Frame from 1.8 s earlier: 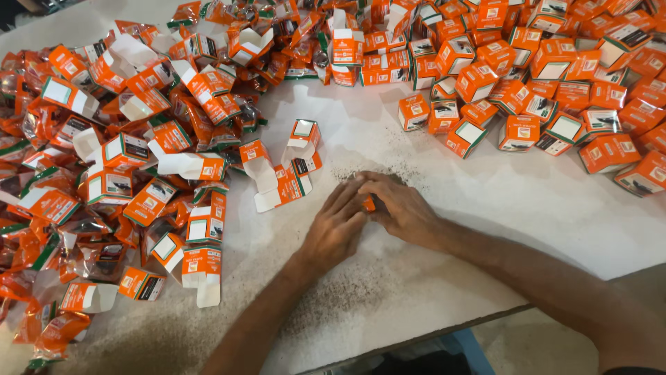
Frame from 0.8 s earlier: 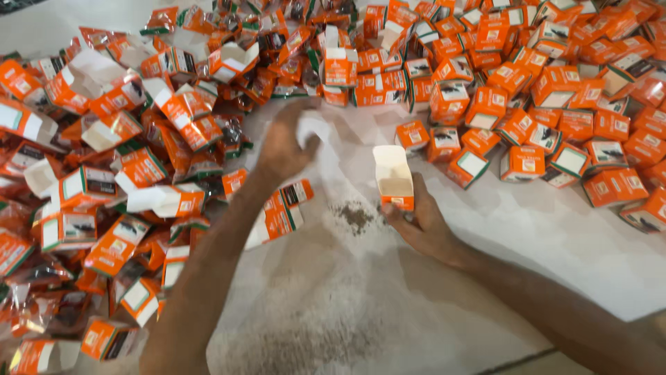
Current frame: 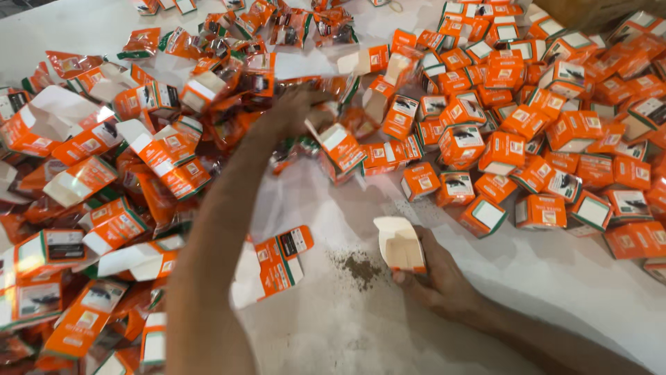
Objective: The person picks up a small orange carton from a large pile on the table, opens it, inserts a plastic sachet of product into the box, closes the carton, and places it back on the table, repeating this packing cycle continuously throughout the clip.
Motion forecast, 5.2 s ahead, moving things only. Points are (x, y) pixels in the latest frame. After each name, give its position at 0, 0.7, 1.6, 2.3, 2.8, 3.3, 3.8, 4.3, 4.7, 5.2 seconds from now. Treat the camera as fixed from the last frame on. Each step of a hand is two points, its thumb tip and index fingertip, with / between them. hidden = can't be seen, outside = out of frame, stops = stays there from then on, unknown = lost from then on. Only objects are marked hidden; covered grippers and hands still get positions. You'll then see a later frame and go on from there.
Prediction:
small orange carton: (403, 251) (446, 247) (467, 241) (390, 304) (401, 283) (392, 312) (386, 316) (386, 315) (388, 312) (398, 319)
small orange carton: hidden hidden hidden outside (287, 339) outside stops
small orange carton: hidden hidden hidden (301, 167) (371, 212) stops
orange plastic sachet: hidden hidden hidden hidden (318, 368) (399, 351) (385, 322) (388, 325) hidden hidden
left hand: (327, 126)/(331, 108) (400, 166)/(416, 108) (311, 207)/(310, 197) (319, 244)/(333, 209) (338, 372)/(330, 329) (393, 365)/(406, 359) (390, 326)/(373, 303) (375, 326)/(377, 308) (386, 318)/(386, 300) (408, 365)/(401, 354)
right hand: (394, 272)/(398, 238) (436, 272)/(438, 235) (456, 272)/(449, 237) (399, 339)/(399, 287) (404, 320)/(411, 279) (402, 346)/(400, 312) (403, 359)/(398, 310) (401, 351)/(392, 321) (397, 349)/(405, 321) (402, 342)/(407, 314)

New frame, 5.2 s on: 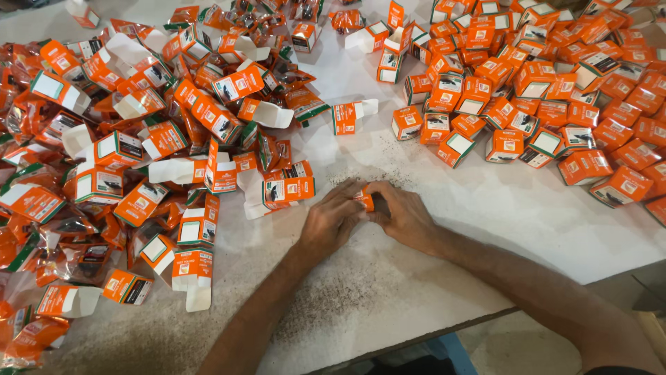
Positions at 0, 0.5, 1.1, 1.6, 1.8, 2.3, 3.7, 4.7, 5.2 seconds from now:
small orange carton: (365, 199) (430, 127) (421, 150) stops
small orange carton: (288, 191) (269, 184) (356, 197) (368, 203) (359, 195) (349, 201) (361, 200) hidden hidden
small orange carton: (264, 114) (264, 114) (268, 116) (297, 127) (296, 146) (296, 146) (296, 146) (370, 181) (365, 201)
orange plastic sachet: (306, 104) (306, 104) (306, 104) (306, 104) (306, 104) (306, 104) (306, 104) (317, 116) (358, 198)
left hand: (366, 217)/(361, 206) (298, 192)/(294, 180) (279, 155)/(283, 141) (350, 210)/(355, 196) (364, 216)/(357, 191) (348, 195)/(336, 188) (345, 214)/(348, 194) (312, 118)/(318, 106) (341, 205)/(343, 191)
right hand: (367, 216)/(371, 192) (379, 186)/(401, 145) (358, 219)/(357, 181) (363, 226)/(359, 193) (357, 226)/(358, 192) (358, 226)/(361, 187) (366, 213)/(365, 196) (365, 200)/(369, 166) (360, 220)/(365, 190)

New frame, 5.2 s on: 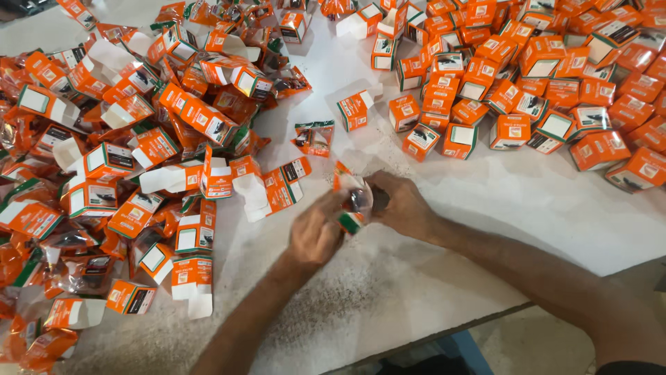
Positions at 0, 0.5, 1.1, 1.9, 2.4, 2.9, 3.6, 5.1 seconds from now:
small orange carton: (363, 199) (353, 193) (348, 197) (353, 203) (357, 202) (470, 46) hidden hidden
small orange carton: (354, 110) (354, 110) (354, 110) (354, 110) (354, 110) (354, 110) (370, 177) (348, 197)
orange plastic sachet: (313, 139) (313, 139) (313, 139) (313, 139) (313, 139) (313, 139) (322, 140) (344, 194)
left hand: (337, 206)/(337, 193) (358, 202)/(352, 190) (350, 190)/(347, 190) (352, 218)/(350, 197) (358, 226)/(354, 211) (357, 131)/(350, 95) (323, 154)/(316, 138) (339, 199)/(345, 192)
right hand: (359, 218)/(362, 187) (361, 223)/(359, 184) (360, 222)/(359, 183) (360, 218)/(371, 190) (362, 221)/(357, 203) (386, 170)/(406, 127) (368, 198)/(370, 160) (362, 219)/(353, 189)

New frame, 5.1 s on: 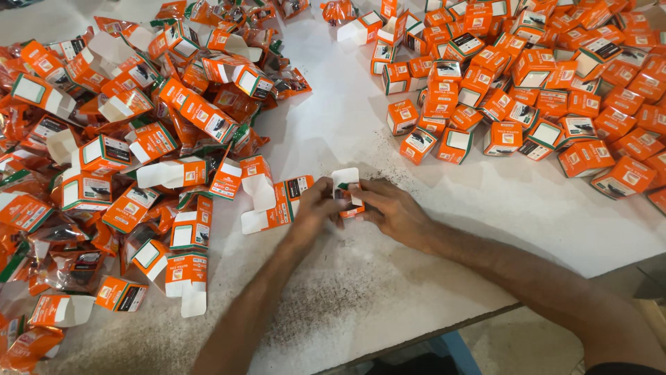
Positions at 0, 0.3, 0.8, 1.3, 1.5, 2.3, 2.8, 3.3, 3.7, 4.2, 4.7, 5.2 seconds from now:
small orange carton: (349, 196) (348, 199) (351, 200) (350, 199) (393, 135) (375, 147) stops
small orange carton: (257, 178) (257, 178) (257, 178) (257, 178) (263, 177) (369, 191) (359, 193) (359, 203) (353, 209) (351, 207) stops
orange plastic sachet: hidden hidden hidden hidden hidden hidden (333, 157) (362, 205) (358, 207) (353, 208) (355, 199) (350, 197)
left hand: (338, 198)/(344, 192) (345, 194)/(344, 192) (351, 210)/(350, 198) (344, 226)/(349, 208) (289, 199)/(292, 171) (333, 162)/(328, 139) (332, 177)/(328, 157) (356, 224)/(358, 205) (356, 209)/(354, 202) (357, 220)/(349, 198) (352, 202)/(334, 178) (349, 201)/(357, 190)
right hand: (360, 219)/(353, 189) (359, 219)/(354, 195) (358, 216)/(368, 189) (362, 217)/(354, 203) (381, 173)/(383, 151) (368, 214)/(374, 167) (374, 211)/(367, 175) (375, 225)/(361, 190) (369, 225)/(360, 188) (366, 226)/(358, 186) (366, 224)/(362, 183) (371, 223)/(359, 191)

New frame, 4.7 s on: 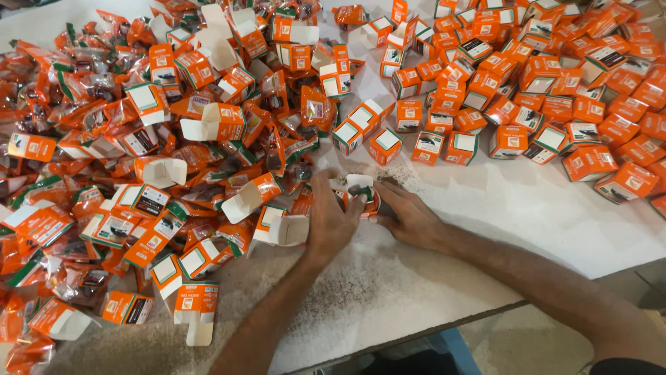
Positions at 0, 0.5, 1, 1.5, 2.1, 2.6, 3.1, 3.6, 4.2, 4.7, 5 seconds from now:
small orange carton: (362, 198) (362, 197) (367, 201) (370, 201) (455, 117) hidden hidden hidden hidden hidden hidden
small orange carton: (279, 226) (279, 226) (279, 226) (279, 226) (252, 271) (371, 201) (367, 210) (362, 202) (360, 202) (359, 204) (359, 208)
orange plastic sachet: hidden hidden hidden hidden hidden hidden (324, 184) (364, 204) (364, 204) (359, 205) hidden
left hand: (360, 198)/(344, 175) (358, 198)/(365, 188) (357, 199)/(363, 184) (363, 217)/(364, 207) (316, 263)/(293, 260) (338, 179)/(328, 166) (326, 200)/(318, 176) (362, 222)/(364, 201) (363, 200)/(359, 189) (348, 201)/(354, 199) (354, 202)/(355, 198)
right hand: (373, 221)/(370, 181) (379, 220)/(367, 188) (374, 220)/(373, 198) (374, 220)/(374, 198) (389, 188)/(407, 153) (364, 232)/(368, 191) (373, 231)/(368, 193) (366, 230)/(364, 198) (367, 228)/(373, 185) (368, 227)/(362, 202) (364, 224)/(370, 198)

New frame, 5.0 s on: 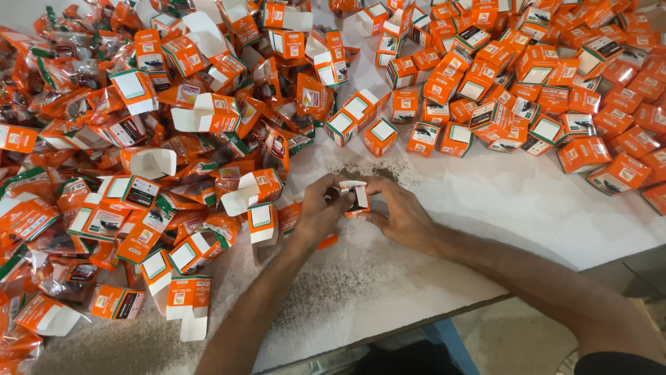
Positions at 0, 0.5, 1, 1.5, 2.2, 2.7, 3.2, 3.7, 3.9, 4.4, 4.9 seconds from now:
small orange carton: (355, 200) (356, 201) (358, 199) (359, 195) (455, 108) stops
small orange carton: (262, 223) (262, 223) (262, 223) (262, 223) (363, 185) (354, 195) (357, 198) (351, 194) (351, 192) (352, 197) (356, 199)
orange plastic sachet: hidden hidden hidden (275, 152) (277, 143) (325, 188) (360, 205) (352, 196) (354, 192) hidden hidden
left hand: (349, 194)/(350, 190) (345, 198)/(352, 184) (354, 208)/(351, 198) (332, 231)/(337, 208) (294, 155)/(277, 129) (318, 191)/(310, 196) (353, 221)/(355, 197) (347, 191)/(335, 173) (349, 187)/(349, 180) (350, 195)/(355, 185) (356, 212)/(352, 197)
right hand: (360, 216)/(365, 190) (360, 216)/(367, 193) (359, 217)/(367, 189) (373, 202)/(370, 195) (363, 209)/(365, 169) (362, 220)/(361, 186) (360, 223)/(359, 188) (358, 224)/(359, 182) (358, 220)/(360, 181) (361, 219)/(357, 194) (359, 217)/(370, 187)

